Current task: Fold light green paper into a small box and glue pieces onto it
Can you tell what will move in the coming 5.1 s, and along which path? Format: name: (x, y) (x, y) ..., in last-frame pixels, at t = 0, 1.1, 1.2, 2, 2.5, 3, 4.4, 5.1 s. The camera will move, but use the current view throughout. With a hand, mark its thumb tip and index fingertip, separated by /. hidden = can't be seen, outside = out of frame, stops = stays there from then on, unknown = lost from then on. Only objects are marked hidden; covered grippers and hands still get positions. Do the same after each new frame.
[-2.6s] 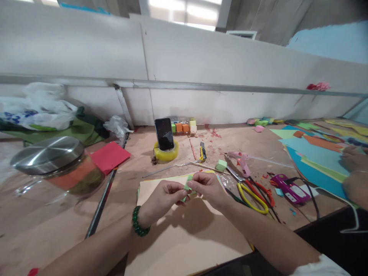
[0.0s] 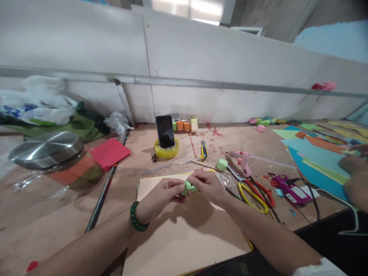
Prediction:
left hand: (191, 184)/(190, 194) (193, 186)/(189, 195) (193, 187)/(189, 196) (193, 188)/(188, 198) (193, 187)/(184, 199) (196, 189)/(188, 200) (187, 181)/(183, 191) (189, 183)/(186, 186)
right hand: (187, 177)/(191, 188) (186, 178)/(193, 185) (186, 178)/(192, 184) (185, 183)/(190, 181) (187, 182)/(191, 180) (187, 181)/(192, 178) (192, 188)/(182, 186) (191, 178)/(192, 184)

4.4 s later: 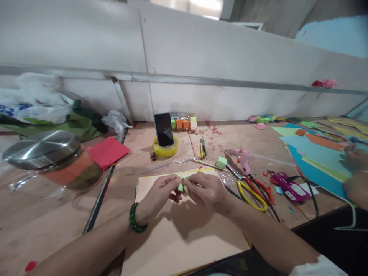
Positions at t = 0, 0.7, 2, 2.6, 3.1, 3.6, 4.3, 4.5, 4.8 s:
light green accordion-folded paper spring: (182, 185) (185, 180) (187, 181) (180, 178) (184, 183) (185, 182) (187, 179) (186, 179) (183, 181)
left hand: (185, 180)/(182, 190) (187, 182)/(184, 185) (186, 183)/(186, 188) (186, 179)/(189, 188) (190, 186)/(188, 198) (190, 186)/(187, 200) (190, 182)/(187, 198) (187, 179)/(185, 192) (188, 181)/(190, 191)
right hand: (190, 187)/(180, 185) (190, 177)/(191, 182) (189, 182)/(193, 190) (183, 184)/(188, 194) (189, 182)/(182, 181) (191, 186)/(183, 184) (187, 188)/(181, 188) (186, 190)/(177, 182) (189, 181)/(186, 182)

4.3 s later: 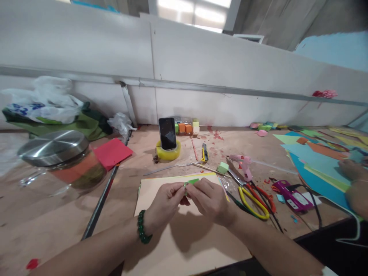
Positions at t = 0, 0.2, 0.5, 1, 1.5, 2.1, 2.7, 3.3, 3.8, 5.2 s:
left hand: (193, 185)/(189, 201) (191, 182)/(188, 195) (191, 184)/(192, 194) (192, 189)/(193, 201) (192, 186)/(191, 199) (194, 187)/(192, 202) (191, 193)/(190, 200) (190, 186)/(184, 197) (191, 184)/(190, 196) (193, 186)/(193, 196)
right hand: (190, 191)/(184, 191) (189, 193)/(180, 185) (192, 184)/(189, 185) (193, 188)/(191, 192) (192, 194)/(190, 195) (189, 187)/(191, 190) (186, 190)/(193, 193) (192, 184)/(192, 191) (188, 188)/(191, 192) (191, 185)/(188, 181)

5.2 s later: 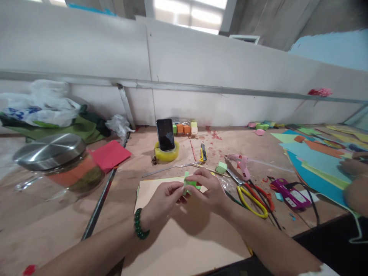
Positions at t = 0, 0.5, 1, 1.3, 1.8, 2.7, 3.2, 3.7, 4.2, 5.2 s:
light green accordion-folded paper spring: (189, 182) (186, 182) (187, 182) (187, 182) (187, 182) (206, 200) stops
short bent green paper strip: hidden hidden hidden hidden hidden hidden (186, 185) (189, 199) (191, 206) (190, 191)
left hand: (191, 187)/(191, 196) (189, 189)/(191, 199) (190, 188)/(190, 198) (191, 185)/(192, 196) (188, 186)/(191, 195) (187, 186)/(187, 188) (187, 191)/(185, 190) (190, 192)/(183, 200) (181, 186)/(185, 186) (192, 196)/(191, 202)
right hand: (189, 186)/(186, 182) (189, 186)/(185, 188) (190, 192)/(185, 194) (192, 188)/(186, 187) (186, 190)/(187, 186) (200, 176)/(194, 177) (189, 188)/(188, 186) (190, 191)/(186, 191) (198, 205)/(202, 203) (190, 183)/(193, 187)

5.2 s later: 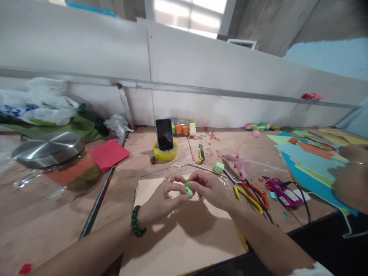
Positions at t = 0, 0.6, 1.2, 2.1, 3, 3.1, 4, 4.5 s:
small open green paper box: (190, 184) (190, 184) (190, 184) (190, 184) (190, 184) (190, 184) (191, 185) (181, 215)
short bent green paper strip: (188, 189) (186, 192) (186, 184) (186, 184) (188, 180) (186, 184) (191, 199) (191, 199)
left hand: (190, 194)/(189, 200) (190, 197)/(191, 195) (189, 189)/(193, 195) (185, 188)/(188, 196) (186, 183)/(187, 189) (186, 186)/(185, 188) (171, 192)/(179, 173) (171, 168)/(173, 167)
right hand: (188, 181)/(191, 186) (192, 181)/(195, 189) (189, 188)/(184, 186) (191, 185)/(188, 189) (193, 181)/(190, 181) (192, 185)/(190, 185) (198, 189)/(195, 186) (190, 220)/(191, 219)

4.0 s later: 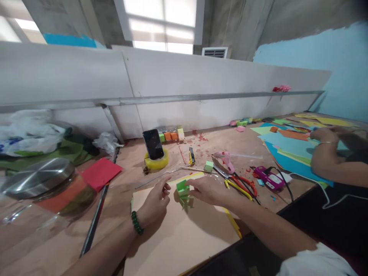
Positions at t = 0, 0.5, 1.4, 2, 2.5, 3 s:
light green accordion-folded paper spring: (196, 196) (196, 196) (202, 187) (193, 177) (183, 165) (187, 169)
small open green paper box: (183, 188) (176, 218) (174, 222) stops
pink hot glue gun: (225, 160) (225, 160) (225, 160) (227, 158) (241, 147) (244, 180)
left hand: (166, 199)/(172, 179) (161, 175)/(164, 174) (193, 195)/(198, 193) (187, 179)/(190, 177) (178, 168)/(180, 164) (184, 170)/(183, 169)
right hand: (191, 190)/(188, 188) (186, 221)/(187, 220) (239, 181)/(237, 182) (229, 166)/(228, 162) (234, 153)/(234, 156) (230, 188)/(224, 186)

